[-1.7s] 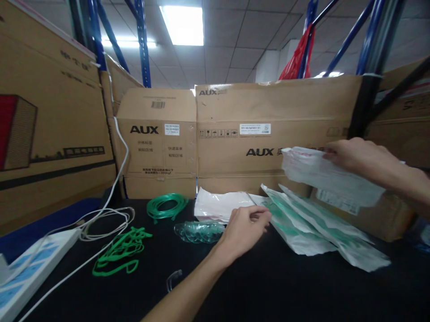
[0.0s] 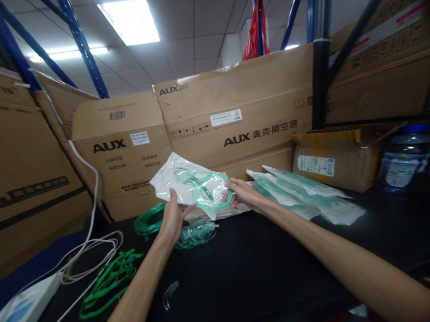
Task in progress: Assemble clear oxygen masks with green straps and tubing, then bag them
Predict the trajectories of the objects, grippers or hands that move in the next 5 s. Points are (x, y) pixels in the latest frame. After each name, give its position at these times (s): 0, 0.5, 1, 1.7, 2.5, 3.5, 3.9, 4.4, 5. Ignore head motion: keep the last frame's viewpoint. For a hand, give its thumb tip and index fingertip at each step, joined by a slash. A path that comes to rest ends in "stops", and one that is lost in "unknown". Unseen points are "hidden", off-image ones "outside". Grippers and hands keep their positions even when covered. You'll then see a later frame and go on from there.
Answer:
white and clear packaging pouch: (189, 184) (179, 184) (213, 197) (223, 199) (219, 200) stops
coiled green tubing: (212, 191) (257, 145) (258, 143) (263, 131) (280, 264) (265, 255) (263, 281) (264, 286) (265, 272)
clear oxygen mask: (188, 177) (237, 142) (235, 139) (229, 129) (230, 268) (216, 270) (215, 269) (221, 259) (202, 261)
green elastic strap: hidden (232, 166) (233, 169) (243, 165) (239, 266) (235, 254) (232, 255) (231, 264) (220, 260)
curved metal nose clip: hidden hidden hidden hidden (224, 277) (211, 282) hidden hidden hidden
left hand: (173, 189)/(186, 187) (178, 192)/(183, 187) (191, 188)/(195, 199) (232, 208)/(220, 200) (235, 237)/(238, 236) (228, 256)/(219, 257) (222, 266)/(222, 261) (233, 253)/(231, 256) (213, 251)/(210, 255)
right hand: (223, 182)/(224, 186) (272, 137)/(269, 149) (273, 135)/(270, 145) (282, 119)/(278, 131) (272, 228)/(279, 239) (257, 294)/(261, 299) (244, 249)/(241, 246) (237, 255)/(237, 258) (239, 253)/(243, 253)

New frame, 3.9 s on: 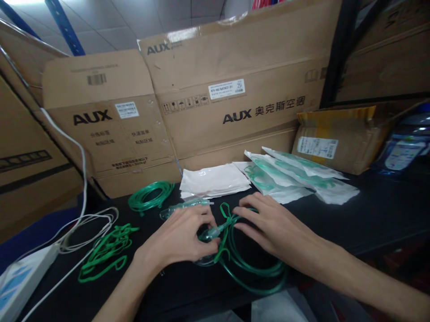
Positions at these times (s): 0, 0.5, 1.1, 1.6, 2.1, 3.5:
coiled green tubing: (254, 253) (256, 257) (257, 245) (265, 245) (272, 260) (249, 238)
clear oxygen mask: (208, 243) (213, 235) (194, 236) (193, 242) (191, 249) (191, 249)
green elastic strap: (225, 231) (229, 238) (215, 234) (233, 218) (243, 213) (215, 226)
left hand: (214, 240)/(215, 236) (226, 228)/(224, 231) (206, 227)/(203, 230) (227, 240)/(220, 255) (239, 231)/(238, 229) unknown
right hand: (238, 226)/(234, 222) (230, 230)/(230, 233) (232, 229)/(236, 229) (252, 218)/(246, 219) (264, 222)/(260, 223) (260, 205)/(253, 193)

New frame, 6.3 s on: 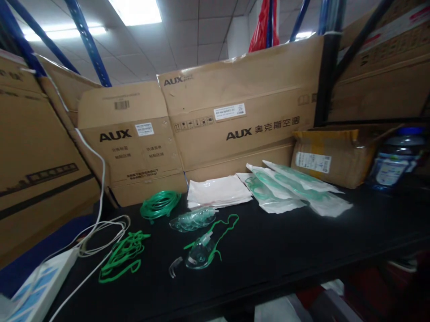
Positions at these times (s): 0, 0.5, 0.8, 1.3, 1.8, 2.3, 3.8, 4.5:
clear oxygen mask: (200, 253) (200, 255) (215, 250) (230, 244) (237, 252) (243, 258) (253, 238) (245, 245)
green elastic strap: (222, 233) (222, 233) (234, 225) (233, 270) (226, 267) (221, 266) (220, 273) (138, 244)
curved metal nose clip: (192, 260) (195, 259) (209, 249) (223, 239) (242, 247) hidden hidden hidden

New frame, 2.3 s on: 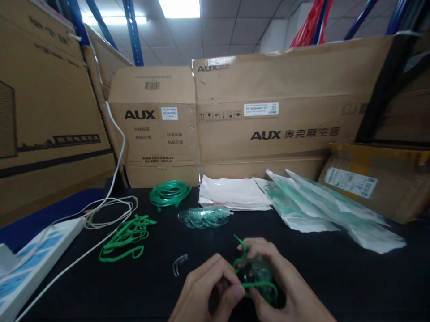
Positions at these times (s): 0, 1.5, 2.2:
clear oxygen mask: (257, 274) (269, 253) (253, 259)
green elastic strap: (252, 284) (246, 292) (148, 229)
left hand: (243, 285)/(240, 299) (226, 295)/(223, 315) (143, 225)/(139, 212)
right hand: (255, 290)/(244, 261) (261, 248)/(260, 227) (256, 252)/(247, 226)

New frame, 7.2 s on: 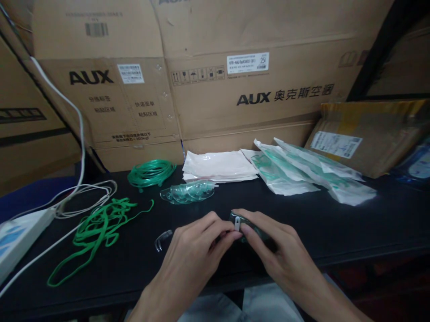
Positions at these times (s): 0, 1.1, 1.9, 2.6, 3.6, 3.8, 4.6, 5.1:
clear oxygen mask: (249, 227) (251, 232) (245, 235) (248, 236) (239, 236) (239, 232) (205, 185) (206, 188)
curved metal nose clip: (237, 224) (240, 224) (228, 232) (230, 235) (163, 241) stops
left hand: (234, 234)/(235, 235) (240, 232)/(238, 219) (226, 238)/(235, 223) (227, 244)/(237, 227) (163, 249)/(171, 223) (163, 245)/(171, 217) (194, 186)/(195, 184) (200, 186)/(201, 184)
right hand: (242, 228)/(229, 217) (245, 222)/(239, 213) (239, 250)/(232, 218) (240, 240)/(230, 221) (238, 241)/(230, 220) (238, 238)/(229, 217) (209, 192)/(205, 178) (211, 199)/(205, 182)

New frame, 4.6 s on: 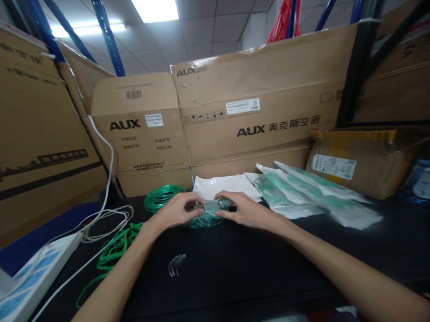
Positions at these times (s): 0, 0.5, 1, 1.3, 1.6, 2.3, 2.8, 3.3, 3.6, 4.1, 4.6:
left hand: (204, 210)/(205, 208) (209, 210)/(210, 208) (210, 209)/(210, 208) (210, 208)/(211, 208) (210, 209)/(211, 208) (210, 207)/(212, 207) (212, 213)/(215, 205) (212, 216)/(214, 204) (211, 215)/(212, 205) (211, 214)/(211, 201) (208, 203)/(209, 201)
right hand: (217, 215)/(214, 202) (220, 222)/(214, 206) (221, 221)/(217, 207) (224, 224)/(218, 208) (226, 225)/(220, 208) (226, 223)/(221, 208) (226, 222)/(218, 205) (223, 219)/(215, 201) (221, 220)/(214, 201) (223, 203)/(221, 198) (297, 173)/(298, 173)

